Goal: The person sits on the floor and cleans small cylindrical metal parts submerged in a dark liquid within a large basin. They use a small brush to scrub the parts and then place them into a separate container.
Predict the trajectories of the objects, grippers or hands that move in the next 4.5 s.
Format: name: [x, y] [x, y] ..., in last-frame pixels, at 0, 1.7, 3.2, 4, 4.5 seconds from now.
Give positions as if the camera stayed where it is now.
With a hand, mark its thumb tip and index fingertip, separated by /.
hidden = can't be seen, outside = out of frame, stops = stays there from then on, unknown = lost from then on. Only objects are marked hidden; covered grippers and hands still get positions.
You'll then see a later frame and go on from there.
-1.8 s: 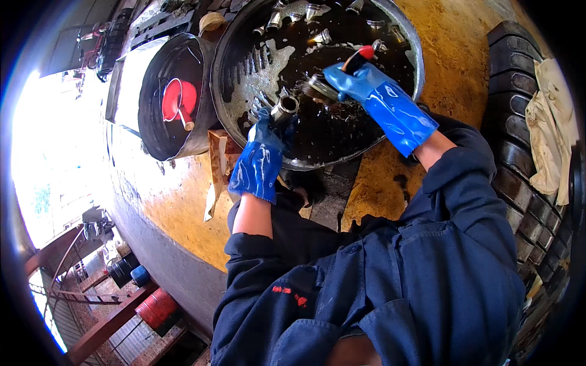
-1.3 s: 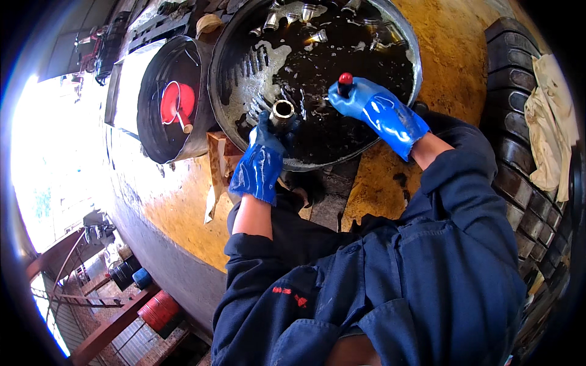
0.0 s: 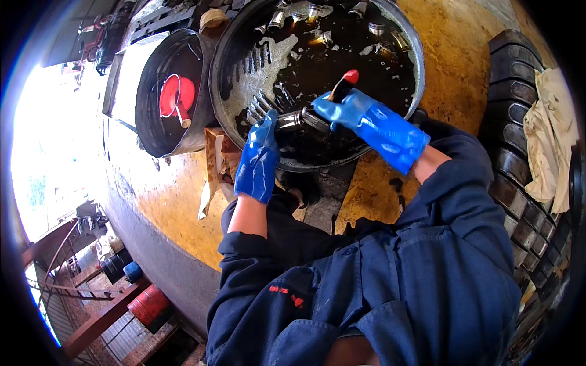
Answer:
black brush with red-tipped handle: [331, 101] [344, 91] [345, 99] [328, 101] [348, 93]
cylindrical steel sleeve: [289, 120] [311, 121] [298, 122] [300, 124] [285, 117]
left hand: [278, 114]/[283, 115] [321, 125]/[308, 125] [307, 136]/[304, 116] [300, 139]/[302, 119] [290, 120]/[285, 108]
right hand: [314, 108]/[318, 108] [332, 94]/[340, 100] [339, 102]/[346, 101] [315, 109]/[324, 109] [337, 95]/[351, 103]

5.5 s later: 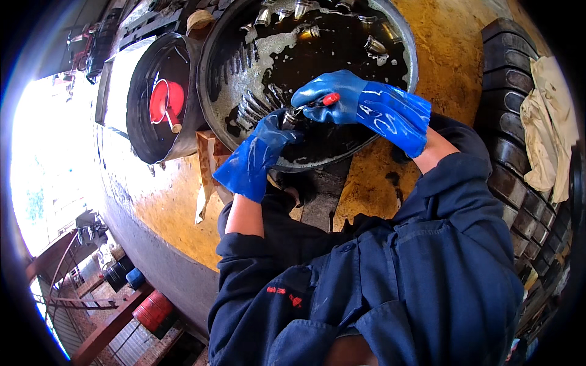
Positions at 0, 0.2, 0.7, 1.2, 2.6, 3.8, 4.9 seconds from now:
black brush with red-tipped handle: [313, 104] [315, 100] [337, 85] [319, 88] [303, 98] [351, 105] [348, 106]
cylindrical steel sleeve: [289, 122] [285, 132] [286, 144] [295, 122] [286, 112] [228, 100] [228, 100]
left hand: [296, 129]/[296, 115] [293, 131]/[296, 121] [289, 144]/[299, 136] [309, 133]/[311, 121] [293, 117]/[287, 104] [219, 89]/[218, 83] [210, 88]/[216, 82]
right hand: [309, 113]/[298, 105] [315, 106]/[303, 98] [325, 97]/[315, 89] [307, 100]/[310, 97] [296, 108]/[301, 101] [344, 104]/[346, 103] [341, 106]/[344, 103]

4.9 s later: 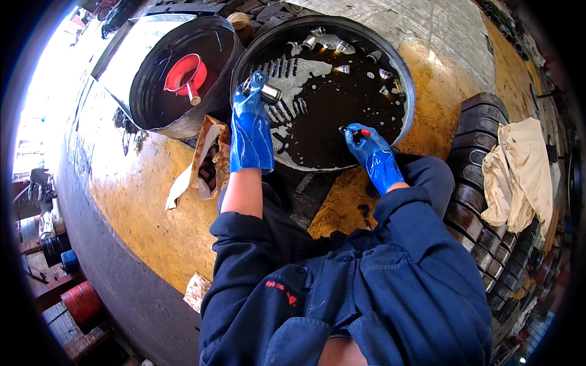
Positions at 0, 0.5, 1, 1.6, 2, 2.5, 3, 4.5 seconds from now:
black brush with red-tipped handle: [353, 134] [355, 133] [358, 133] [363, 133] [360, 133] [347, 132] [342, 135] [355, 108]
cylindrical steel sleeve: [264, 92] [267, 91] [271, 90] [222, 108] [206, 145] hidden hidden hidden
cylindrical steel sleeve: [342, 70] [342, 70] [342, 70] [342, 70] [342, 70] [342, 70] [342, 70] [305, 114]
left hand: [256, 75]/[259, 74] [257, 74]/[262, 74] [258, 74]/[265, 74] [202, 103]/[218, 98] [197, 140]/[195, 134] [193, 111]/[197, 106] [336, 96]/[328, 84] [308, 123]/[308, 107]
right hand: [349, 131]/[350, 131] [350, 132]/[351, 131] [350, 132]/[351, 131] [352, 132]/[353, 130] [352, 130]/[354, 129] [347, 131]/[350, 133] [342, 134]/[346, 136] [343, 107]/[341, 116]

